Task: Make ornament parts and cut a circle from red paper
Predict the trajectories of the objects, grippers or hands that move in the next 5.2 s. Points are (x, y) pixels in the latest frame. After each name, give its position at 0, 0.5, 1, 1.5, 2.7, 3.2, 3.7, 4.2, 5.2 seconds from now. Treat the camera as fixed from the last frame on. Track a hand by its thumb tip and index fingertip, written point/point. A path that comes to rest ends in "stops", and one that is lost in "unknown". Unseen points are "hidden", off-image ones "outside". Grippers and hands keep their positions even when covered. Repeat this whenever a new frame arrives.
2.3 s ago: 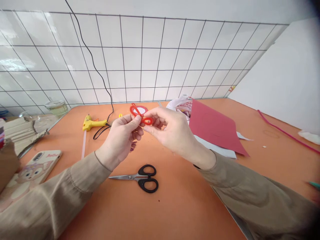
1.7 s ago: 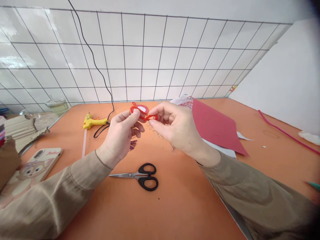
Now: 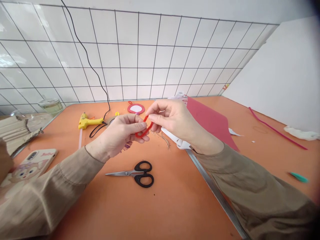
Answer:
red pipe cleaner bow: (147, 127) (149, 125) (149, 125) (150, 125) (146, 123) (147, 124) (146, 119) (144, 118) (140, 120)
left hand: (149, 123)/(142, 128) (154, 127)/(146, 135) (148, 127)/(142, 137) (151, 127)/(144, 136) (141, 124)/(145, 126) (142, 123)/(145, 121) (145, 120)/(145, 111) (142, 114)/(141, 116) (137, 112)/(134, 120)
right hand: (149, 117)/(147, 119) (150, 119)/(151, 121) (151, 120)/(153, 125) (150, 126)/(149, 129) (152, 118)/(153, 124) (146, 125)/(147, 128) (149, 120)/(148, 125) (147, 119)/(148, 127) (148, 122)/(149, 130)

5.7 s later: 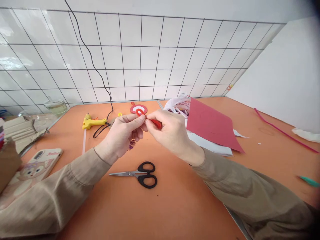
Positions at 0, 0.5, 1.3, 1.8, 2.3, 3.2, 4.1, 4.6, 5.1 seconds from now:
red pipe cleaner bow: (146, 118) (141, 119) (143, 119) (145, 118) (146, 122) (148, 133) (154, 127) (153, 127) (150, 125)
left hand: (145, 116)/(146, 127) (141, 116)/(142, 126) (144, 115)/(142, 125) (147, 118)/(143, 126) (151, 121)/(141, 130) (151, 133)/(153, 135) (154, 131)/(151, 139) (153, 130)/(150, 136) (152, 126)/(149, 134)
right hand: (151, 117)/(150, 126) (147, 120)/(143, 126) (149, 123)/(153, 129) (146, 123)/(153, 129) (148, 113)/(155, 124) (147, 124)/(150, 130) (147, 112)/(152, 125) (147, 116)/(154, 125) (148, 124)/(151, 127)

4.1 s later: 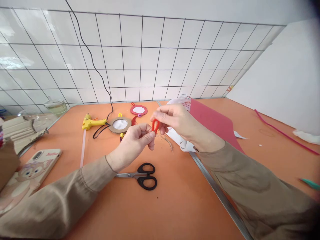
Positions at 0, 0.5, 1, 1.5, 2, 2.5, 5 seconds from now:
red pipe cleaner bow: (155, 128) (154, 128) (152, 126) (151, 129) (153, 128) (150, 129) (142, 111)
red paper sheet: (214, 125) (214, 125) (214, 125) (214, 125) (214, 125) (214, 125) (222, 116)
white plastic bag: (182, 139) (182, 139) (182, 139) (182, 139) (182, 139) (182, 139) (182, 120)
left hand: (156, 131)/(152, 140) (154, 131)/(151, 137) (153, 127)/(150, 135) (155, 122)/(152, 136) (155, 132)/(153, 138) (150, 133)/(148, 142) (143, 114)/(142, 120)
right hand: (148, 113)/(153, 125) (148, 117)/(155, 126) (149, 125)/(152, 127) (152, 126)/(154, 127) (148, 123)/(155, 127) (147, 114)/(152, 126) (199, 149)/(197, 151)

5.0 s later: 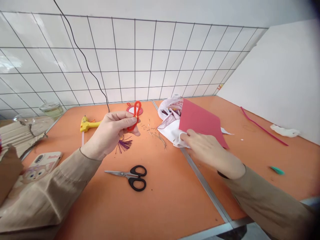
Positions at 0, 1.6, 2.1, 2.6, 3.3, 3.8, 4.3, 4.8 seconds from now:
red pipe cleaner bow: (136, 117) (138, 120) (139, 122) (137, 118) (134, 115) (141, 124) (131, 113) (138, 119)
red paper sheet: (201, 121) (208, 119) (208, 119) (205, 118) stops
white plastic bag: (173, 122) (178, 122) (176, 123) (177, 108) stops
purple thread snips: hidden (205, 140) (202, 137) (190, 126) (155, 94) (146, 105) (149, 105) (151, 107)
left hand: (137, 119)/(136, 125) (143, 123)/(141, 128) (143, 124)/(140, 130) (139, 121)/(137, 126) (137, 118)/(135, 124) (142, 128)/(141, 136) (134, 116)/(133, 123) (140, 123)/(140, 130)
right hand: (190, 146)/(188, 148) (208, 144)/(204, 144) (210, 143)/(200, 141) unknown

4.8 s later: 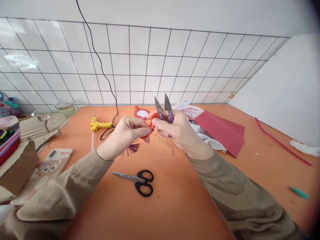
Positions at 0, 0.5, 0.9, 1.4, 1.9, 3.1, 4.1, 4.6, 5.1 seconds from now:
red pipe cleaner bow: (151, 125) (154, 129) (153, 125) (155, 127) (150, 124) (146, 118) (149, 122) stops
purple thread snips: (166, 114) (169, 112) (167, 112) (168, 113) (164, 114) (153, 122) (151, 124) stops
left hand: (153, 129)/(153, 136) (154, 131)/(152, 140) (156, 128)/(152, 132) (156, 130)/(154, 133) (152, 127)/(150, 129) (146, 120)/(148, 126) (146, 125)/(146, 133) stops
right hand: (150, 120)/(152, 124) (153, 124)/(159, 126) (152, 130)/(154, 126) (154, 128)/(154, 128) (151, 125)/(153, 127) (149, 122)/(154, 132) (148, 124)/(152, 136) (149, 122)/(149, 136) (149, 119)/(151, 135)

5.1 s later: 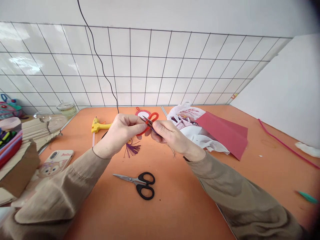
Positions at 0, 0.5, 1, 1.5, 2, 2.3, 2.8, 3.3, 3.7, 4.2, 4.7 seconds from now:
red pipe cleaner bow: (149, 123) (150, 123) (149, 123) (149, 123) (149, 123) (149, 122) (140, 134) (139, 134) (142, 136) stops
purple thread snips: (151, 125) (151, 125) (151, 125) (152, 125) (151, 125) (150, 124) (152, 137) (147, 132) (149, 133) (148, 135) (150, 138)
left hand: (147, 126)/(148, 134) (149, 126)/(151, 133) (145, 126)/(146, 133) (147, 126)/(146, 133) (147, 126)/(148, 133) (149, 127)/(146, 132) (141, 135)/(151, 127) (142, 136)/(148, 131) (148, 134)/(148, 134) (146, 135)/(149, 135) (146, 136)/(149, 138)
right hand: (151, 120)/(152, 136) (150, 122)/(151, 135) (149, 122)/(149, 136) (151, 120)/(158, 137) (149, 123)/(154, 136) (149, 120)/(149, 135) (146, 124)/(145, 143) (146, 129)/(147, 147) (148, 128)/(146, 147) (148, 128)/(146, 147) (150, 126)/(145, 149)

